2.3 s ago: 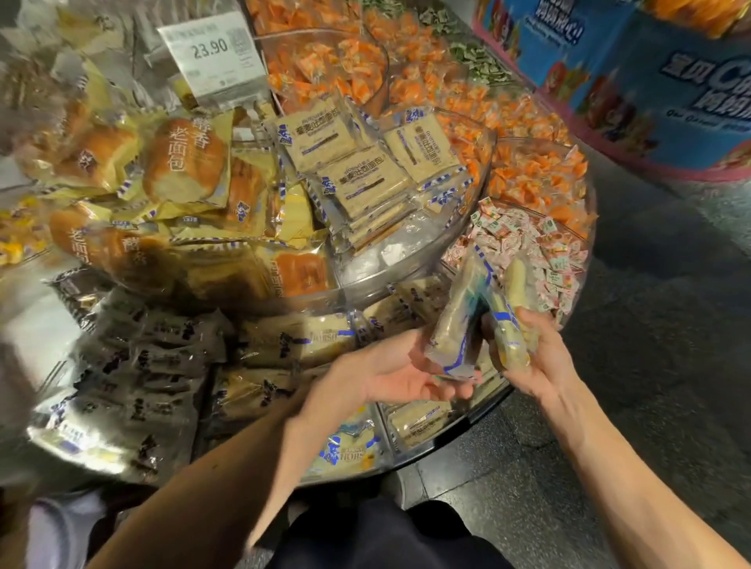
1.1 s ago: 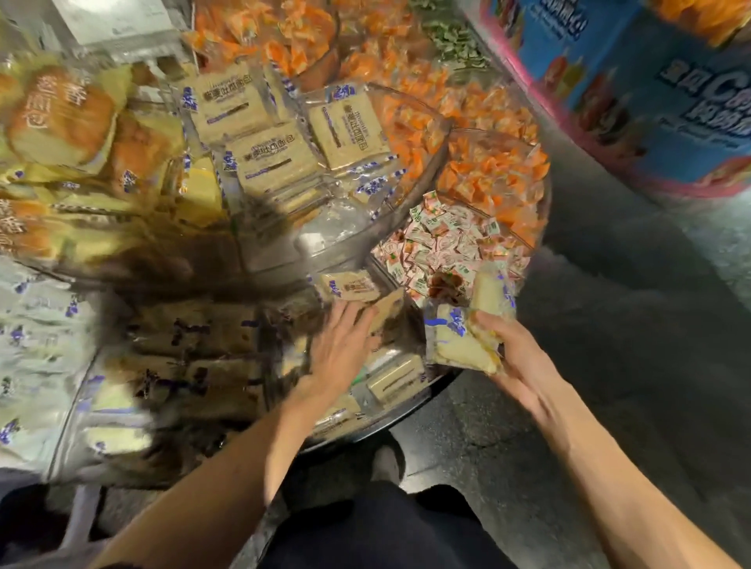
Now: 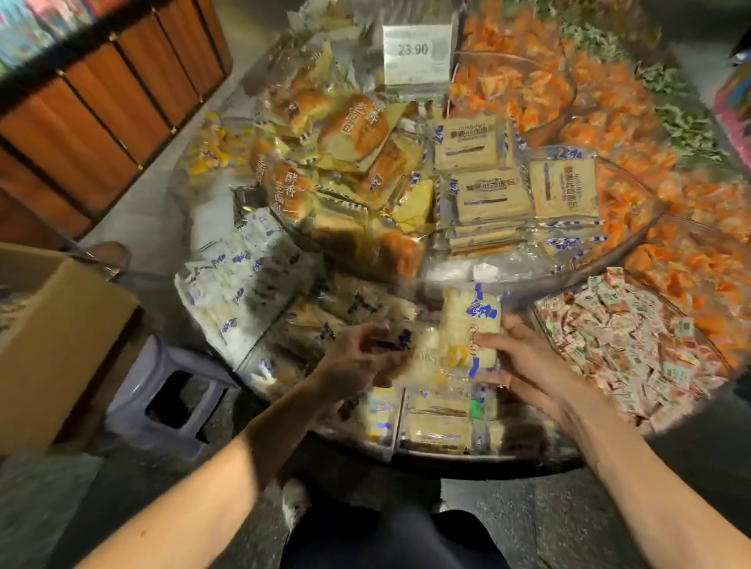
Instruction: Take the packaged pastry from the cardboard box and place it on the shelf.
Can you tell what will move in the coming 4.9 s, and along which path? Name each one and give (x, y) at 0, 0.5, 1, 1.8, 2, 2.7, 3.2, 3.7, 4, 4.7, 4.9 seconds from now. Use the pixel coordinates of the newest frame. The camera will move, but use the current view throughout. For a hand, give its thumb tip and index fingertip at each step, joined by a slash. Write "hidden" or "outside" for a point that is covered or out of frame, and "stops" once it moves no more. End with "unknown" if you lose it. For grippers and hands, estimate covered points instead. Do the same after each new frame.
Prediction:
pale yellow cake packet with blue logo: (413, 355) (279, 347) (278, 372) (257, 364) (252, 362) (252, 362) hidden hidden hidden hidden hidden
pale yellow cake packet with blue logo: (472, 332) (381, 329) (350, 366) (327, 375) (339, 391) (284, 394) hidden hidden hidden hidden hidden
left hand: (404, 356)/(401, 339) (278, 353)/(288, 310) (267, 371)/(277, 338) (325, 371)/(346, 322) (328, 385)/(347, 360) (212, 260)/(201, 267) outside outside outside outside outside
right hand: (469, 340)/(465, 316) (383, 333)/(395, 331) (358, 378)/(379, 360) (346, 402)/(365, 359) (359, 428)/(382, 378) (266, 305)/(270, 299) outside outside outside outside outside

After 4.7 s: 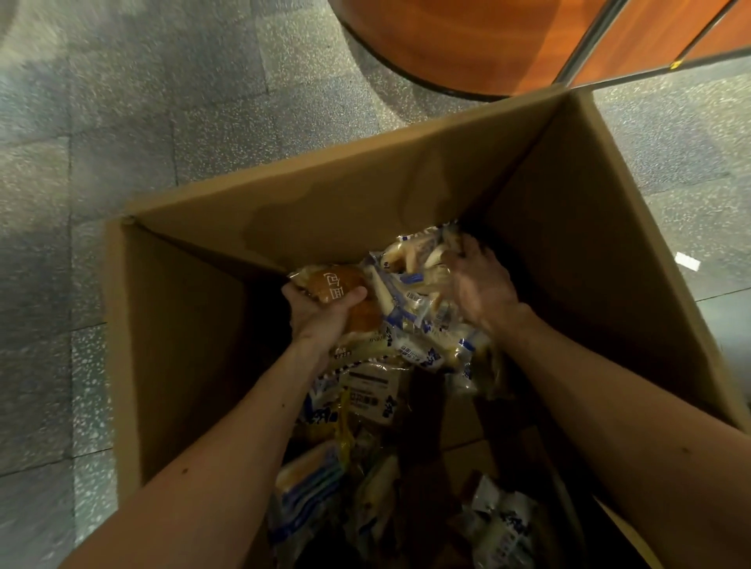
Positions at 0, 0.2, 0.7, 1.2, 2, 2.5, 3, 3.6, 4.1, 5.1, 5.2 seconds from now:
brown bread bun in yellow wrapper: (338, 299) (344, 307) (388, 396) hidden hidden hidden hidden hidden hidden hidden hidden
left hand: (364, 286)/(305, 274) (372, 293)/(307, 276) (460, 489)/(389, 297) unknown
right hand: (449, 292)/(444, 255) (448, 280)/(455, 269) (630, 549)/(671, 511) unknown

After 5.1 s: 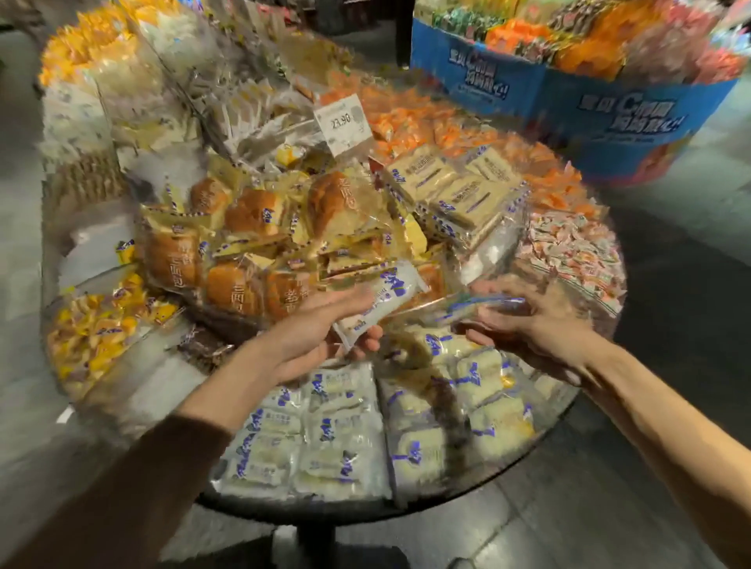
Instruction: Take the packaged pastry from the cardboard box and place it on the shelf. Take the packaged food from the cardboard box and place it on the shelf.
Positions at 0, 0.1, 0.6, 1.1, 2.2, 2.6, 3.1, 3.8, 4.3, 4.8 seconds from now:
small white snack packet: (379, 303) (388, 324) (371, 393) (266, 429) (260, 427) (260, 427) hidden hidden hidden hidden
pale yellow cake packet with blue logo: (472, 311) (484, 320) (459, 341) (401, 352) (412, 407) (457, 343) (449, 332) hidden hidden hidden
left hand: (374, 303)/(382, 300) (389, 326)/(398, 325) (381, 409)/(380, 405) (269, 432)/(232, 413) (389, 402)/(382, 402) (436, 351)/(423, 331) (434, 339)/(426, 321) outside outside outside
right hand: (474, 321)/(467, 295) (493, 325)/(482, 311) (472, 343)/(462, 336) (412, 347)/(403, 344) (435, 413)/(445, 430) (477, 348)/(491, 334) (469, 346)/(465, 327) outside outside outside

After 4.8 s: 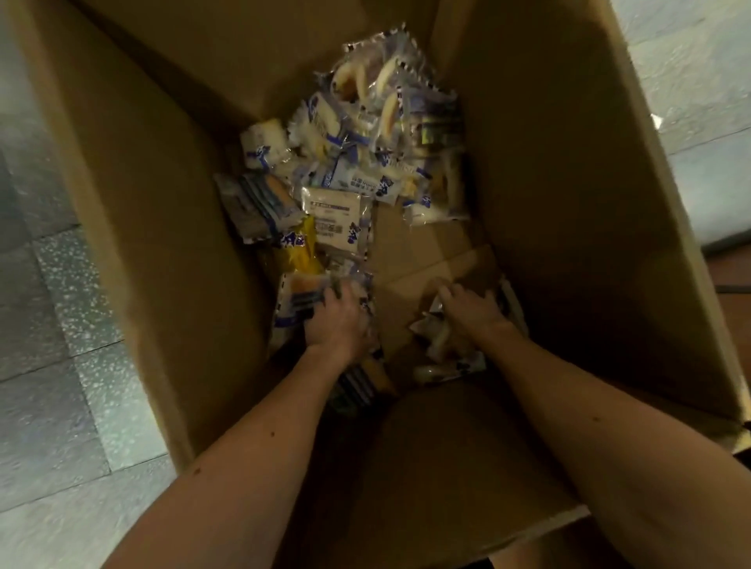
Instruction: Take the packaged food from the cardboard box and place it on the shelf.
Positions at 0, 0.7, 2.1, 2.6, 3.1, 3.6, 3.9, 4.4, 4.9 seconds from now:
pale yellow cake packet with blue logo: hidden (363, 324) hidden hidden hidden hidden hidden outside hidden
bunch of small white snack packets: (444, 328) (462, 335) hidden hidden hidden hidden hidden outside outside
left hand: (372, 334)/(341, 276) (372, 346)/(352, 306) unknown
right hand: (454, 329)/(442, 282) (440, 358)/(449, 299) unknown

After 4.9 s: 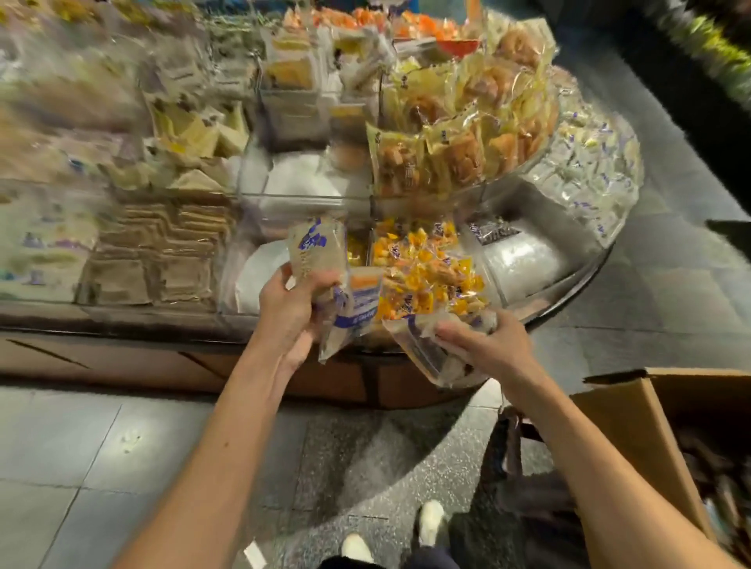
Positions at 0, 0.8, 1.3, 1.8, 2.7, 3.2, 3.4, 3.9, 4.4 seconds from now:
pale yellow cake packet with blue logo: (317, 249) (416, 209) (416, 228) (440, 209) (444, 204) (438, 196) (418, 192) (409, 225) (525, 216)
beige toast packet: hidden hidden (438, 250) (460, 241) (471, 242) (480, 236) (501, 218) (579, 232) (618, 207)
bunch of small white snack packets: (444, 344) (461, 226) (450, 240) (477, 221) (490, 222) (501, 226) hidden hidden hidden
left hand: (336, 277)/(324, 259) (434, 226)/(418, 211) (432, 233)/(417, 226) (450, 205)/(438, 206) (463, 205)/(441, 198) (438, 173)/(427, 195) (415, 174)/(419, 189) (407, 218)/(392, 189) (523, 207)/(508, 194)
right hand: (437, 332)/(452, 325) (457, 204)/(437, 208) (443, 213)/(421, 233) (472, 197)/(439, 211) (476, 212)/(465, 229) (496, 209)/(469, 236) (530, 202)/(490, 222) (610, 229)/(560, 225) (658, 189)/(607, 206)

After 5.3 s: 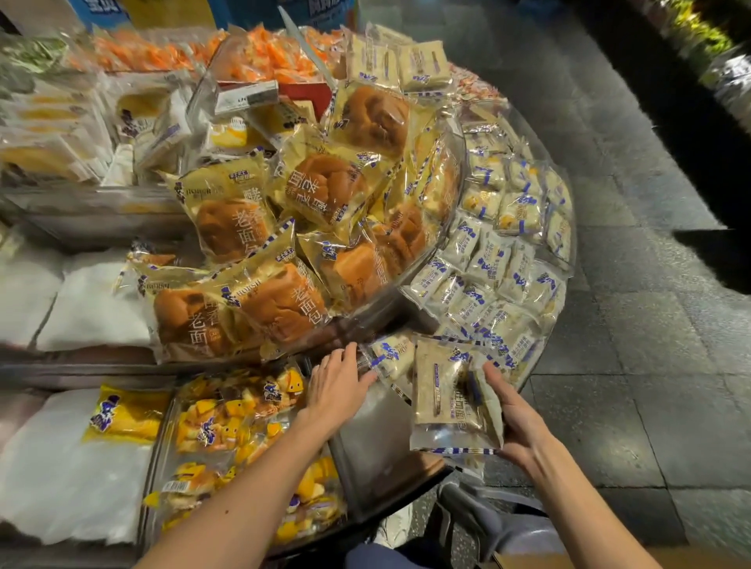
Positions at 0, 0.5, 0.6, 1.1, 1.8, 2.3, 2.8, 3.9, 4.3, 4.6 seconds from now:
beige toast packet: (455, 393) (389, 390) (358, 395) (133, 405) outside (9, 447) (109, 441) (5, 427) (38, 426) outside
blue and orange striped pastry packet: hidden hidden hidden hidden hidden (93, 508) (224, 376) (56, 452) (28, 463) (6, 467)
bunch of small white snack packets: hidden hidden hidden hidden hidden (149, 437) (250, 429) (92, 465) (62, 476) (39, 480)
small dark brown snack packet: hidden (335, 368) (305, 385) (19, 285) (102, 260) (81, 265) stops
left hand: (373, 370)/(351, 339) (333, 389)/(326, 338) (304, 401)/(297, 347) (10, 315)/(9, 274) (102, 286)/(101, 249) (98, 422)/(140, 352) (155, 414)/(114, 407) (11, 421)/(2, 385) (36, 443)/(56, 423) (30, 443)/(32, 391)
right hand: (482, 378)/(452, 379) (441, 376)/(410, 371) (419, 380)/(388, 374) (228, 388)/(254, 352) (65, 403)/(135, 377) (115, 408)/(145, 414) (210, 403)/(225, 406) (30, 465)/(103, 433) (7, 470)/(75, 439) outside/(56, 443)

